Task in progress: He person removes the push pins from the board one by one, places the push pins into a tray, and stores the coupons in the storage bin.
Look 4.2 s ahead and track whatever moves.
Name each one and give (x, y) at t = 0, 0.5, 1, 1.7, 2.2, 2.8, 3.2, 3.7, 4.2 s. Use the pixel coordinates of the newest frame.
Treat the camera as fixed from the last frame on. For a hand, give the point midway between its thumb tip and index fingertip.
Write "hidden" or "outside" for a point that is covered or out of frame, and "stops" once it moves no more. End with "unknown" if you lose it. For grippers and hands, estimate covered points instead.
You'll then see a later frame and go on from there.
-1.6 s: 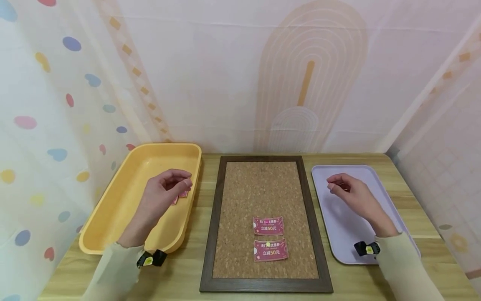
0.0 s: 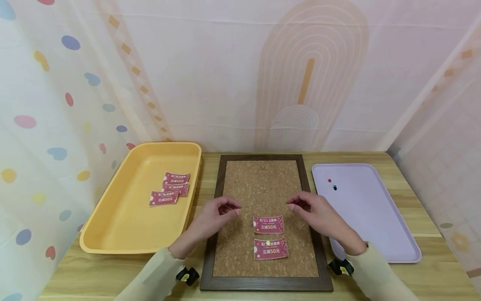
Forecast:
left hand: (230, 209) (236, 212) (243, 214) (246, 218) stops
right hand: (277, 204) (266, 210) (260, 213) (257, 218) stops

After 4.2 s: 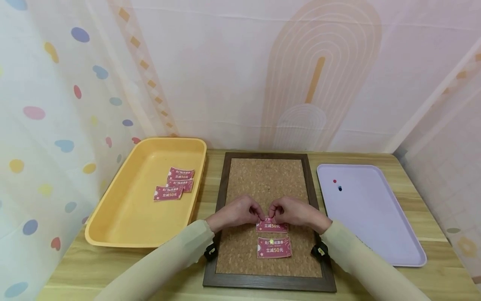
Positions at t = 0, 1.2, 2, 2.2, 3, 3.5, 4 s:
pink coupon: (272, 224) (272, 224) (272, 224) (271, 225) (269, 222) (260, 214) (246, 202)
pink push pin: (272, 218) (272, 218) (278, 217) (280, 215) (287, 210) (297, 204) (307, 199)
left hand: (250, 219) (250, 219) (252, 219) (252, 218) (249, 211) (240, 202) (224, 192)
right hand: (261, 219) (262, 219) (268, 219) (270, 216) (276, 208) (286, 203) (296, 199)

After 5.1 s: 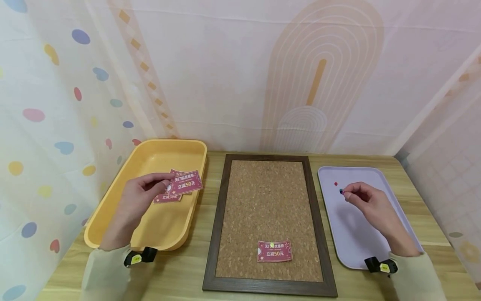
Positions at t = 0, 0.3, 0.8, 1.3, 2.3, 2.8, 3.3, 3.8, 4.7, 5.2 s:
pink coupon: (184, 183) (173, 186) (165, 194) (164, 205) (165, 210) stops
left hand: (162, 178) (150, 180) (144, 186) (144, 200) (144, 204) (147, 192) (166, 189) (188, 196) (230, 220) (240, 229)
right hand: (332, 193) (336, 195) (338, 196) (337, 196) (332, 200) (332, 197) (327, 194) (317, 196) (287, 216) (274, 224)

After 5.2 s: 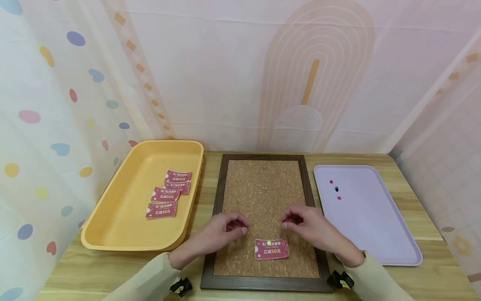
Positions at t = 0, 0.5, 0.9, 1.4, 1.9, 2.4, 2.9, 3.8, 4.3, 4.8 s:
left hand: (237, 227) (240, 234) (245, 236) (249, 240) stops
right hand: (270, 222) (261, 233) (259, 238) (259, 240) (259, 242) (259, 242) (259, 242) (259, 242) (259, 242) (263, 238)

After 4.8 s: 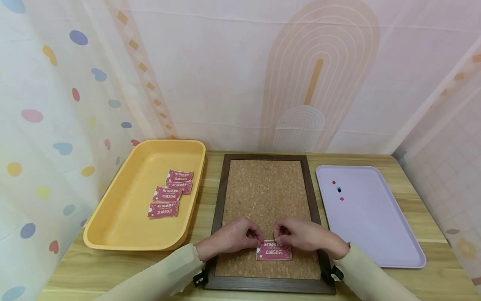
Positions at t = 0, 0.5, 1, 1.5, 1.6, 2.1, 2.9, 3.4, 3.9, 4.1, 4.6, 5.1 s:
pink coupon: (274, 250) (274, 250) (274, 239) (266, 228) (264, 226) (249, 218) (196, 207) (171, 205) (166, 214) (165, 217) (166, 220) (164, 220)
yellow push pin: (277, 240) (291, 220) (311, 205) (332, 198) (336, 198) (348, 198) (356, 196) (355, 195) (352, 199) (349, 200) (343, 203) (342, 206)
left hand: (250, 243) (251, 243) (249, 231) (241, 222) (239, 220) (223, 212) (173, 201) (149, 199) (145, 207) (144, 210) stops
right hand: (265, 238) (279, 218) (300, 206) (321, 199) (324, 199) (336, 198) (343, 195) (342, 195) (338, 198) (337, 199) (331, 203) (330, 206)

